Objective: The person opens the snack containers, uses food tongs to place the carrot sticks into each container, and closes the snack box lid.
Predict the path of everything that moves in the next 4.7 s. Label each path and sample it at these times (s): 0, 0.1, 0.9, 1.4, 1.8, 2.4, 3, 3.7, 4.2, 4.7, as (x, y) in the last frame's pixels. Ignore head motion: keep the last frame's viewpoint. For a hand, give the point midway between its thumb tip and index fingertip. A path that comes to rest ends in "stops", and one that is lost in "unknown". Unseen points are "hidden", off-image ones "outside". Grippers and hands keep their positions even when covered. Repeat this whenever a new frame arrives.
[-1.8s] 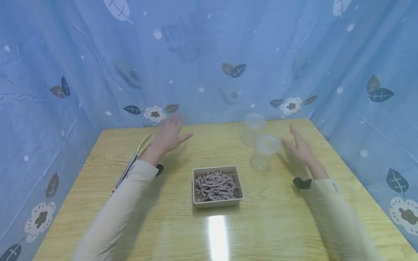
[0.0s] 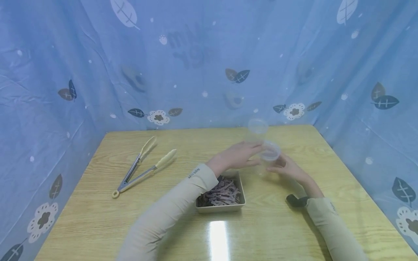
clear plastic jar: (266, 162) (265, 162) (258, 159) (250, 158) (239, 151) (229, 144) (224, 156) (219, 147) (220, 147) (219, 155)
round translucent lid: (270, 151) (268, 151) (259, 146) (250, 140) (239, 134) (230, 126) (222, 136) (214, 132) (216, 129) (216, 136)
left hand: (268, 155) (269, 155) (264, 144) (257, 138) (246, 132) (230, 123) (219, 131) (213, 128) (212, 126) (208, 130)
right hand: (270, 160) (269, 159) (262, 153) (253, 150) (243, 145) (231, 137) (226, 148) (218, 144) (220, 142) (219, 150)

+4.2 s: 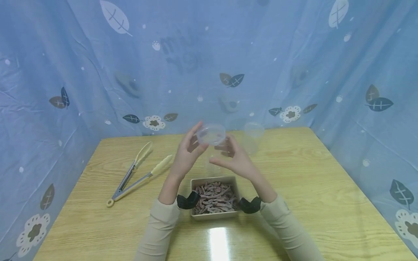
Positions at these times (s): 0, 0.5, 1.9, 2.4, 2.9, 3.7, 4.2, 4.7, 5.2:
clear plastic jar: (215, 152) (213, 160) (217, 153) (219, 150) (224, 144) (226, 142) stops
round translucent lid: (211, 134) (211, 141) (208, 139) (202, 133) (194, 133) (195, 143) (196, 148) stops
left hand: (206, 131) (202, 135) (207, 141) (201, 134) (196, 134) (198, 143) (198, 146) (195, 149) (193, 150)
right hand: (215, 147) (213, 155) (215, 151) (218, 147) (226, 142) (230, 138) stops

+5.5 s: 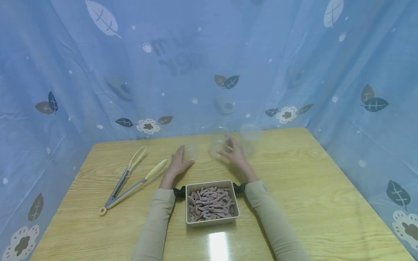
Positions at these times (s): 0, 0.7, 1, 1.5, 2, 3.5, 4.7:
clear plastic jar: (248, 141) (248, 141) (248, 141) (248, 141) hidden (250, 142) (237, 149)
round translucent lid: (250, 131) (250, 131) (250, 131) (250, 131) (250, 131) (249, 132) (238, 134)
left hand: (188, 154) (188, 152) (189, 150) (194, 142) (205, 134) (249, 140) (244, 131)
right hand: (222, 142) (222, 143) (224, 137) (226, 129) (234, 128) (253, 138) (242, 141)

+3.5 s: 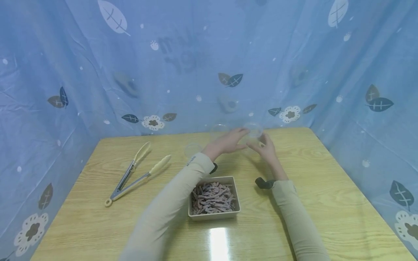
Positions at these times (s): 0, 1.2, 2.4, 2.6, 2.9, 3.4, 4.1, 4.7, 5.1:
clear plastic jar: (253, 140) (239, 146) (220, 154) (219, 154) (218, 150) (219, 151) (219, 154) (216, 154) (216, 150)
round translucent lid: (252, 130) (241, 131) (220, 137) (219, 136) (216, 136) (217, 137) (218, 139) (213, 141) (211, 138)
left hand: (251, 138) (246, 128) (222, 134) (220, 134) (219, 134) (219, 135) (211, 139) (217, 139) (217, 136)
right hand: (256, 137) (244, 139) (223, 148) (221, 148) (219, 145) (221, 145) (220, 150) (217, 147) (217, 145)

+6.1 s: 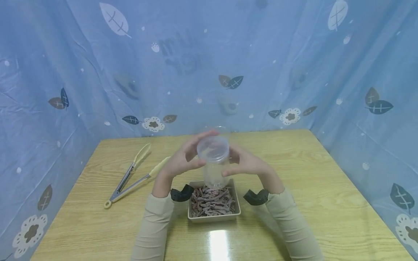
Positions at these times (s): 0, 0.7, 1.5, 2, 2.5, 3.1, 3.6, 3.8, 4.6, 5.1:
clear plastic jar: (215, 166) (215, 157) (227, 144) (229, 145) (230, 150) (230, 150) (230, 151) (231, 151) (235, 152) (241, 155)
round translucent lid: (213, 148) (209, 142) (197, 145) (195, 158) (197, 169) stops
left hand: (211, 146) (210, 141) (198, 145) (197, 159) (198, 167) (196, 171) (192, 164) (185, 159) (139, 169) (140, 174)
right hand: (217, 159) (217, 152) (230, 141) (232, 141) (233, 147) (233, 148) (232, 148) (233, 148) (236, 150) (244, 154)

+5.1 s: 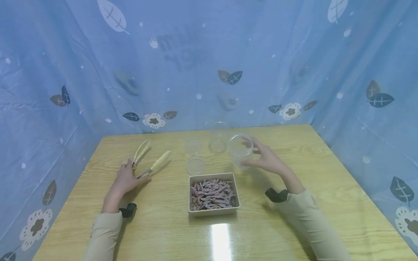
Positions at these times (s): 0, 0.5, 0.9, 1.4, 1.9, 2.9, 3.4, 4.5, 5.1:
clear plastic jar: (240, 151) (244, 150) (246, 149) (246, 149) (246, 150) (243, 151) (244, 151) (251, 163) (243, 180)
metal tongs with cream tips: (138, 170) (137, 166) (143, 169) (150, 174) (159, 186) (171, 189) (169, 185) (162, 184) (164, 181)
left hand: (141, 170) (139, 163) (148, 168) (157, 173) (166, 189) (177, 194) (174, 190) (166, 189) (167, 186)
right hand: (243, 150) (246, 148) (248, 148) (249, 148) (249, 149) (247, 151) (249, 151) (251, 163) (242, 180)

